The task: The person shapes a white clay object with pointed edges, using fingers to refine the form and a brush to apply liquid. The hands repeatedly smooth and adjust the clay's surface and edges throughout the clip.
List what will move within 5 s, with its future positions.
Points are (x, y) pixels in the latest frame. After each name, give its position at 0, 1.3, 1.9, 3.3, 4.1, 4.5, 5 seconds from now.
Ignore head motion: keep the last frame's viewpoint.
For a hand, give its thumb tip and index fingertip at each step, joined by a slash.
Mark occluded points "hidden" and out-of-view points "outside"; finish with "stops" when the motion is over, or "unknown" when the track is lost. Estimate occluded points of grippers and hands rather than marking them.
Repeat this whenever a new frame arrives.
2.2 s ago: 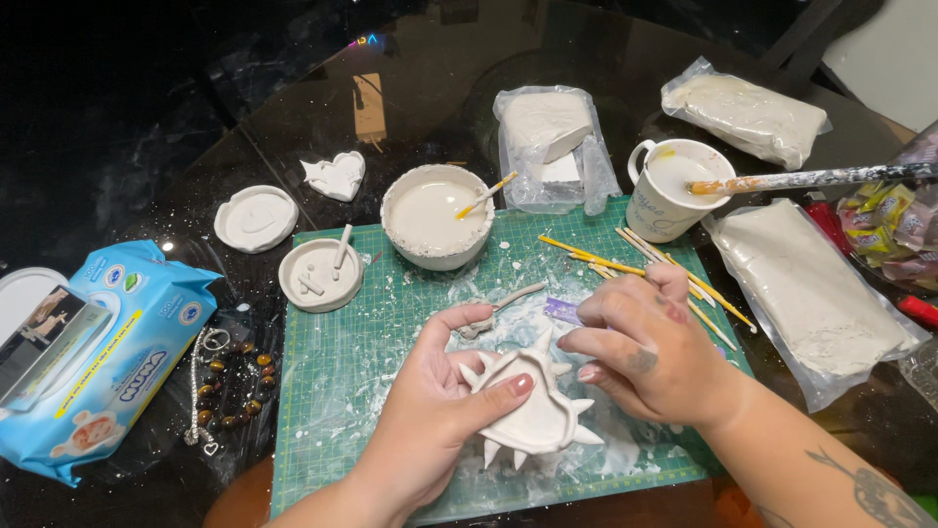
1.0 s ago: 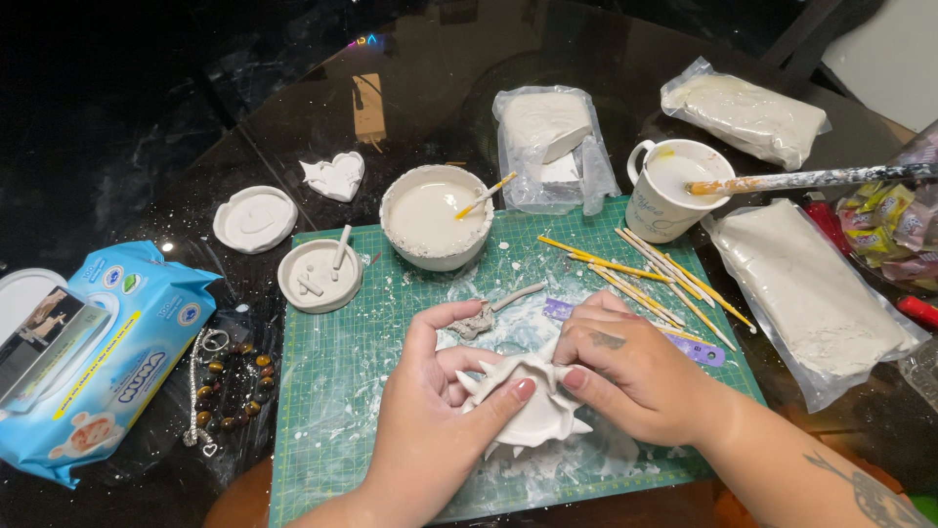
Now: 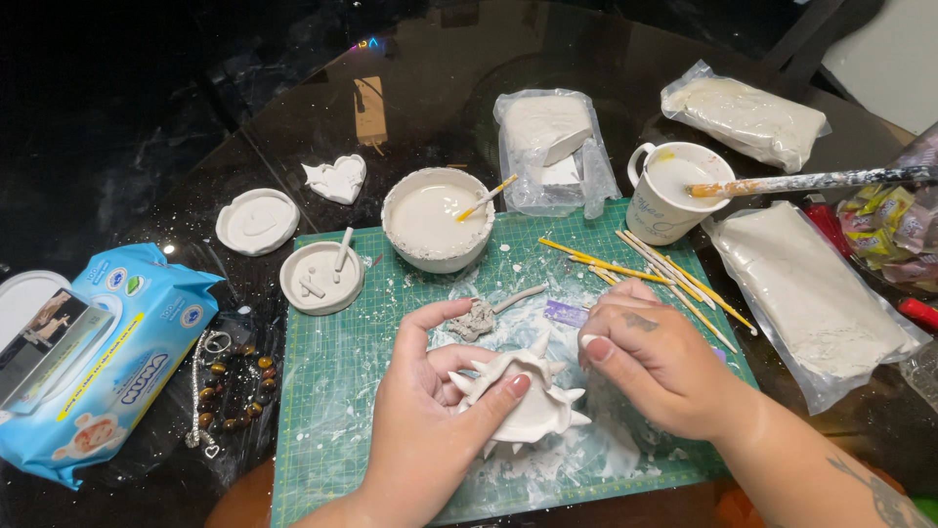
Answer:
right hand: (597, 348)/(590, 366) (605, 365)/(589, 369) (587, 356)/(582, 369) (603, 361)/(601, 380) (568, 356)/(552, 346) (571, 360)/(556, 358) (567, 356)/(557, 354)

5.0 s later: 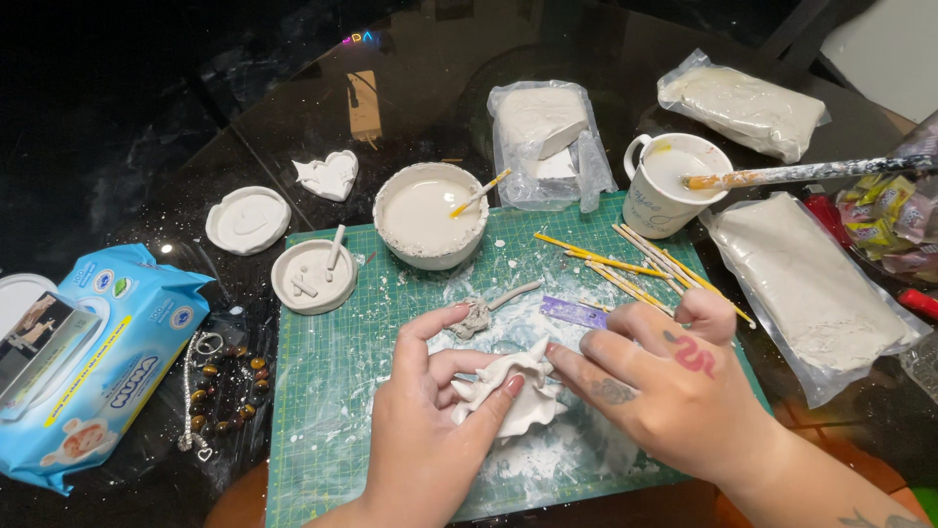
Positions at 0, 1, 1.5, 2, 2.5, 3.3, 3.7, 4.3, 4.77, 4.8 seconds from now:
white spiked heart-shaped clay dish: (511, 392) (511, 402) (495, 386) (528, 428) (538, 441) (549, 454) (549, 454) (551, 454) (547, 435) (547, 435)
left hand: (519, 383)/(470, 319) (506, 378)/(482, 315) (492, 366)/(470, 304) (528, 408)/(505, 328) (541, 419)/(526, 341) (551, 430)/(539, 349) (550, 431)/(536, 346) (551, 429)/(532, 345) (537, 414)/(509, 335) (537, 414)/(509, 334)
right hand: (564, 354)/(554, 353) (667, 500)/(538, 369) (632, 491)/(545, 359) (592, 392)/(577, 380) (591, 400)/(618, 419) (587, 424)/(589, 438) (595, 428)/(592, 426) (589, 424)/(600, 443) (586, 407)/(586, 396) (584, 408)/(586, 399)

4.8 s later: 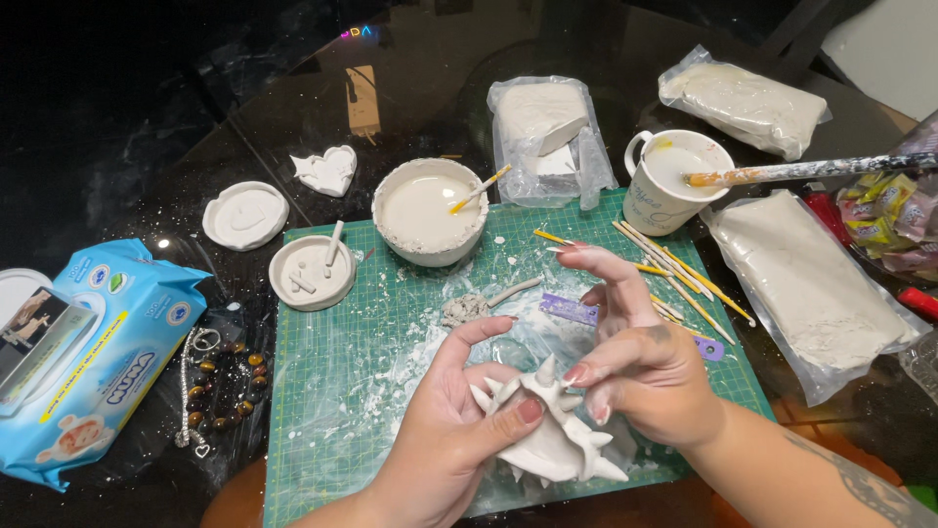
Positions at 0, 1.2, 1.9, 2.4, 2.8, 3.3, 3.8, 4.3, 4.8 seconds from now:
left hand: (535, 408)/(507, 328) (537, 403)/(501, 327) (538, 402)/(502, 327) (535, 402)/(496, 326) (536, 402)/(495, 326) (533, 399)/(492, 324) (537, 403)/(495, 326) (536, 402)/(492, 326) (530, 399)/(484, 326)
right hand: (583, 403)/(585, 394) (575, 392)/(583, 393) (568, 387)/(579, 401) (570, 392)/(576, 390) (597, 369)/(601, 380) (590, 366)/(595, 390) (570, 378)/(580, 400) (566, 388)/(569, 400) (586, 368)/(591, 362)

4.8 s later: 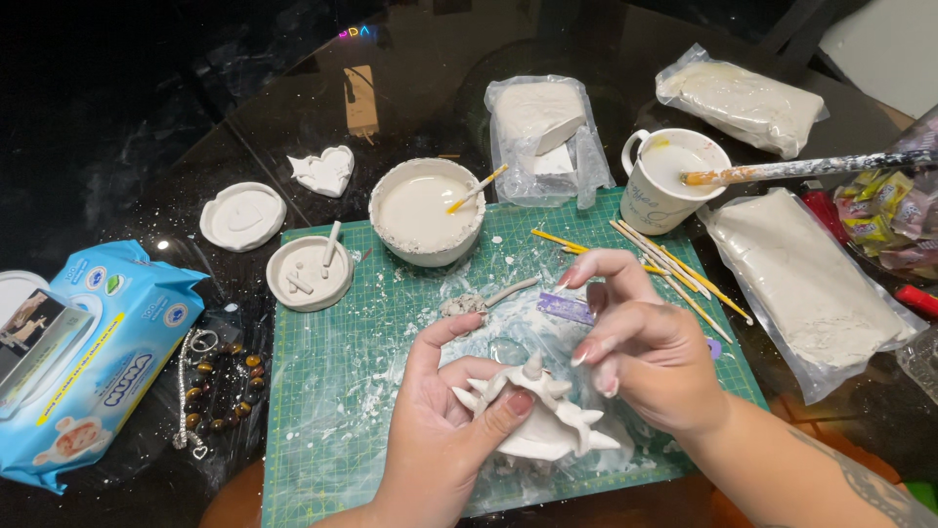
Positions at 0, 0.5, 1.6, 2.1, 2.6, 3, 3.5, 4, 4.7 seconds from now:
white spiked heart-shaped clay dish: (533, 414) (515, 395) (507, 412) (507, 412) (508, 385) (517, 392) stops
left hand: (526, 398)/(480, 326) (514, 394)/(455, 336) (513, 424)/(435, 403) (504, 421)/(431, 395) (501, 365)/(454, 313) (515, 373)/(464, 321) stops
right hand: (581, 367)/(586, 361) (627, 349)/(604, 341) (565, 408)/(559, 389) (627, 385)/(599, 356) (610, 276)/(593, 305) (553, 344)/(557, 370) (548, 346)/(549, 359) (547, 347)/(551, 358) (550, 344)/(556, 352)

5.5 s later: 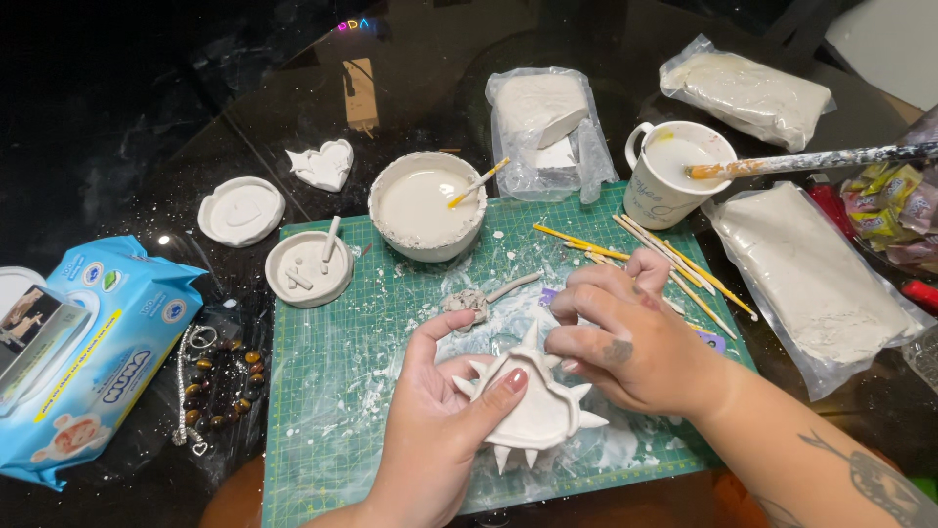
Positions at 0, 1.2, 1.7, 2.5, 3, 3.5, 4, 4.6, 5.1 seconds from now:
white spiked heart-shaped clay dish: (528, 400) (533, 411) (533, 412) (533, 415) (544, 437) (533, 433) (545, 444) stops
left hand: (518, 379)/(475, 318) (525, 387)/(476, 321) (528, 390)/(474, 321) (532, 393)/(472, 323) (533, 419)/(492, 336) (527, 406)/(512, 330) (545, 415)/(532, 342) stops
right hand: (562, 355)/(554, 347) (575, 383)/(567, 358) (584, 372)/(584, 348) (591, 394)/(581, 346) (645, 356)/(618, 351) (665, 353)/(617, 331) (575, 399)/(569, 391) (578, 389)/(578, 401) (598, 403)/(587, 389)

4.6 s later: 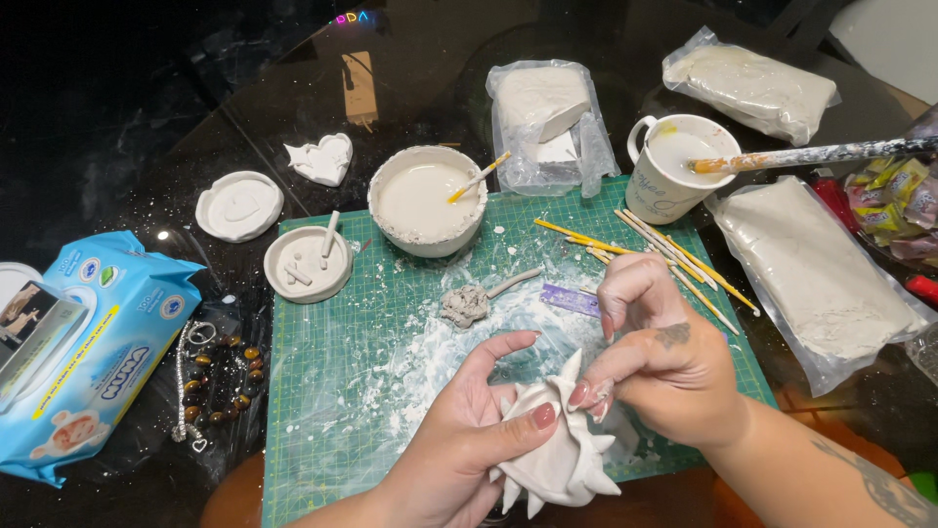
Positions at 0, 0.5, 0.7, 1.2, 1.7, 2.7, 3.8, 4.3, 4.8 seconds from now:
left hand: (550, 415)/(535, 341) (548, 416)/(532, 339) (550, 419)/(534, 339) (550, 419)/(533, 339) (552, 424)/(537, 342) (547, 417)/(501, 327) (544, 409)/(492, 323) stops
right hand: (579, 387)/(579, 399) (599, 401)/(588, 386) (582, 405)/(578, 401) (595, 387)/(604, 403) (580, 391)/(585, 414) (582, 415)/(581, 409) (582, 390)/(581, 397) (579, 403)/(581, 395) (603, 370)/(610, 369)

